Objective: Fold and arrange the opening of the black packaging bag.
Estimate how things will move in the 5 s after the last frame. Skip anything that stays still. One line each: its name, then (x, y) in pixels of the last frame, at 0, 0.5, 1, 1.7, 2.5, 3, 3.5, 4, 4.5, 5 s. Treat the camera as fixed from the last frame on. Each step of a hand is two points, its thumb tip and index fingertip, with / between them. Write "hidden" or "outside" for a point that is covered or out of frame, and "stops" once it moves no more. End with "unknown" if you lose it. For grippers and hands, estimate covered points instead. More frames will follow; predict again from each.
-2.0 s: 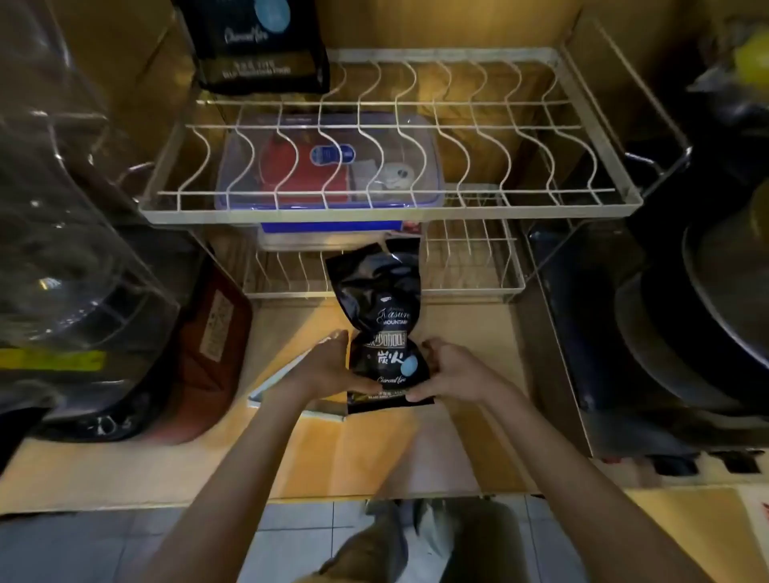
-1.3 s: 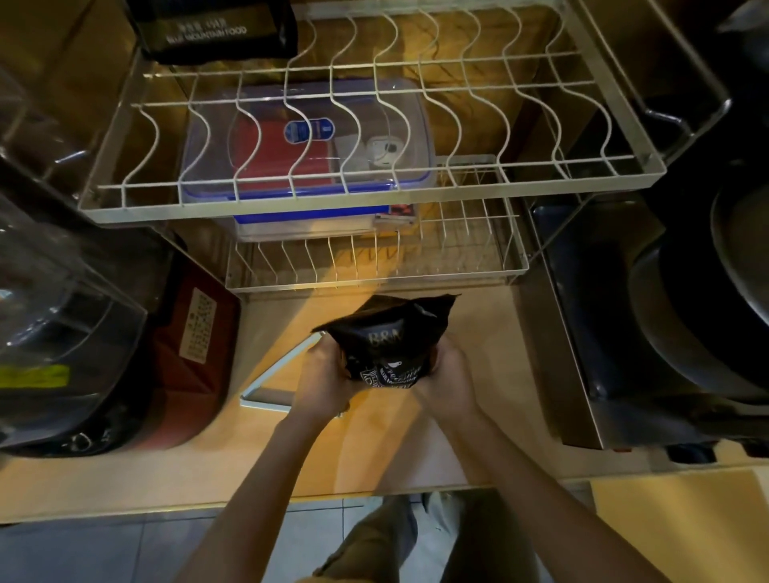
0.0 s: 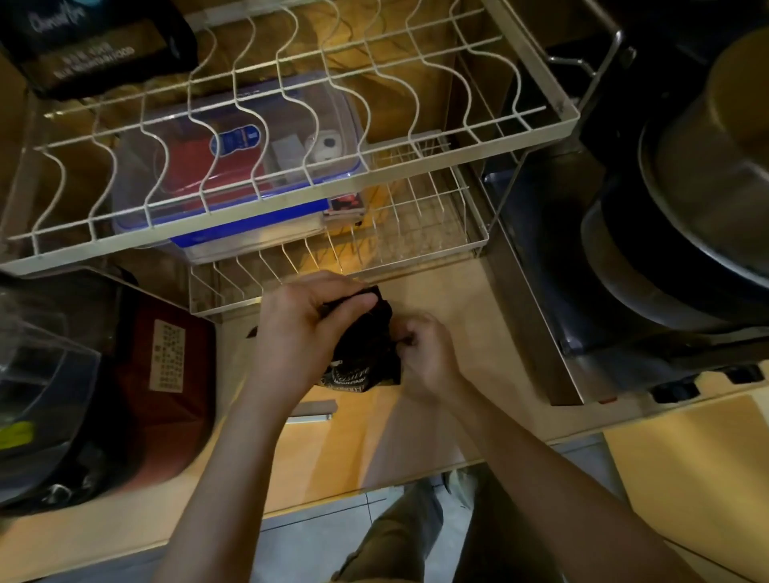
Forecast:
black coffee bag: (363, 345) (355, 354) (362, 341) (365, 341) (361, 329) (373, 328) (376, 366) (366, 353) (371, 358) (368, 350)
left hand: (375, 293)/(382, 287) (342, 308)/(352, 301) (343, 278)/(352, 271) (367, 273)/(373, 265) (330, 378)/(326, 359) (338, 369)/(333, 364) (342, 368)/(341, 368) (333, 373)/(327, 374) (336, 400)/(329, 395) (342, 399)/(336, 401)
right hand: (402, 349)/(390, 341) (408, 338)/(401, 336) (411, 370)/(408, 358) (404, 383)/(403, 338) (386, 374)/(377, 313) (394, 307)/(382, 259) (315, 345)/(304, 346) (354, 327)/(357, 334) (346, 330)/(351, 338) (349, 350)/(361, 367)

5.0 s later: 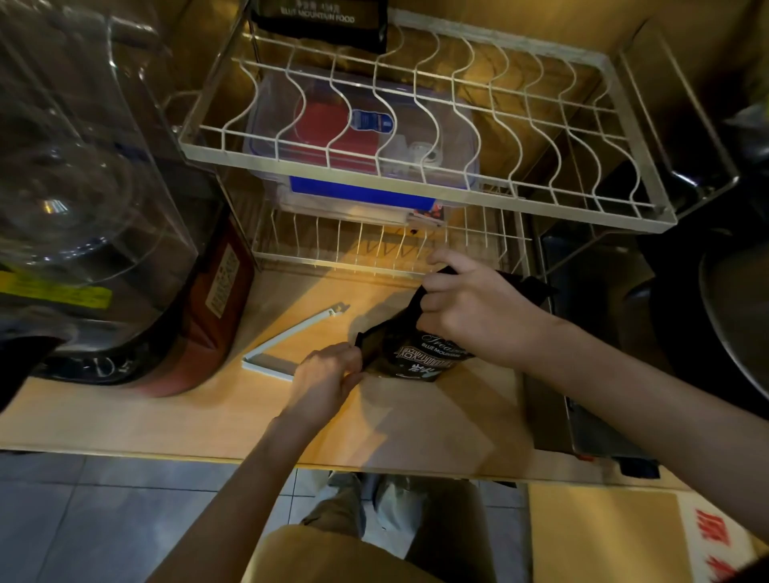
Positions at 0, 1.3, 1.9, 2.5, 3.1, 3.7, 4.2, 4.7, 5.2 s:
black coffee bag: (417, 343) (442, 345) (434, 343) (449, 333) (432, 344) (429, 321) (429, 325) (430, 315) (422, 317)
left hand: (361, 379)/(357, 378) (400, 310)/(404, 321) (403, 334)/(406, 313) (442, 362)/(437, 300) (410, 330)/(419, 322) (408, 309)/(417, 309) (405, 304)/(414, 312) (414, 290)/(420, 287) (391, 275)/(401, 261)
right hand: (421, 335)/(430, 353) (427, 295)/(421, 287) (433, 311)/(419, 293) (434, 289)/(424, 271) (422, 294)/(407, 286) (469, 323)/(487, 244) (443, 333)/(448, 314) (458, 309)/(448, 311) (469, 298)/(468, 283)

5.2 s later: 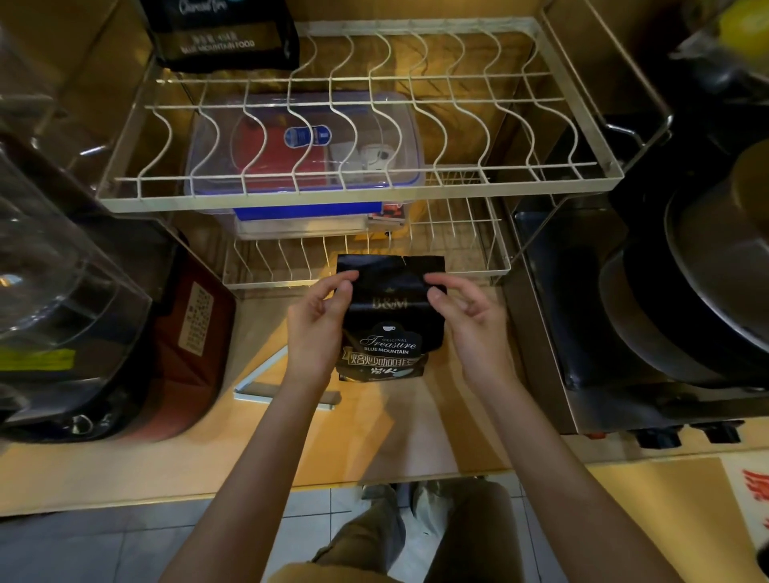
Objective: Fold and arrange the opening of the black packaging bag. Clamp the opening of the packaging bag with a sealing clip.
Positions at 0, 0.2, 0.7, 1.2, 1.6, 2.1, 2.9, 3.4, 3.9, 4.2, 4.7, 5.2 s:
black coffee bag: (387, 321) (386, 327) (383, 337) (382, 334) (379, 333) (381, 335) (383, 343) (383, 345) (393, 352) (396, 354) (396, 354) (390, 350)
light blue sealing clip: (262, 370) (262, 370) (262, 370) (262, 370) (263, 365) (276, 339) (380, 325) (393, 316) (412, 316) (423, 315) stops
left hand: (349, 285)/(358, 268) (367, 312)/(360, 280) (360, 310)/(363, 297) (311, 351)/(305, 329) (258, 424)/(262, 399) (259, 368)/(265, 361) (359, 318)/(363, 283) (355, 319)/(360, 292) (407, 328)/(414, 290) (420, 316)/(424, 293) (419, 318)/(422, 300) (410, 317)/(417, 300)
right hand: (431, 293)/(425, 278) (430, 306)/(422, 279) (422, 306)/(421, 291) (421, 297)/(417, 284) (420, 296)/(416, 278) (423, 300)/(416, 290) (419, 301)/(420, 289) (432, 329)/(429, 291) (429, 328)/(430, 302) (434, 327)/(430, 296) (438, 324)/(439, 299) (438, 320)/(441, 313)

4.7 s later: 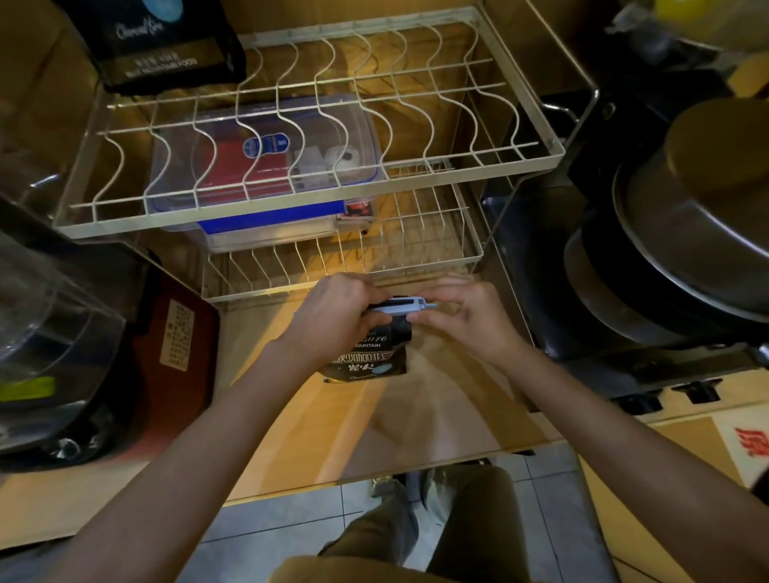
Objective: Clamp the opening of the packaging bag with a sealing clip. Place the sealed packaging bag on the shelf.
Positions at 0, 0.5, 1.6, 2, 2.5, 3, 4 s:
black coffee bag: (373, 349) (366, 345) (359, 355) (351, 347) (365, 315) (331, 22) outside
light blue sealing clip: (382, 308) (380, 305) (361, 320) (354, 311) (364, 263) hidden outside
left hand: (391, 312)/(394, 293) (382, 312)/(388, 294) (365, 342)/(363, 267) (342, 404)/(326, 345) (342, 383)/(325, 315) (279, 185)/(250, 65) (268, 3)/outside
right hand: (411, 316)/(411, 291) (409, 312)/(414, 304) (378, 392)/(376, 337) (379, 390)/(382, 332) (398, 367)/(397, 300) (420, 164)/(398, 45) (330, 17)/outside

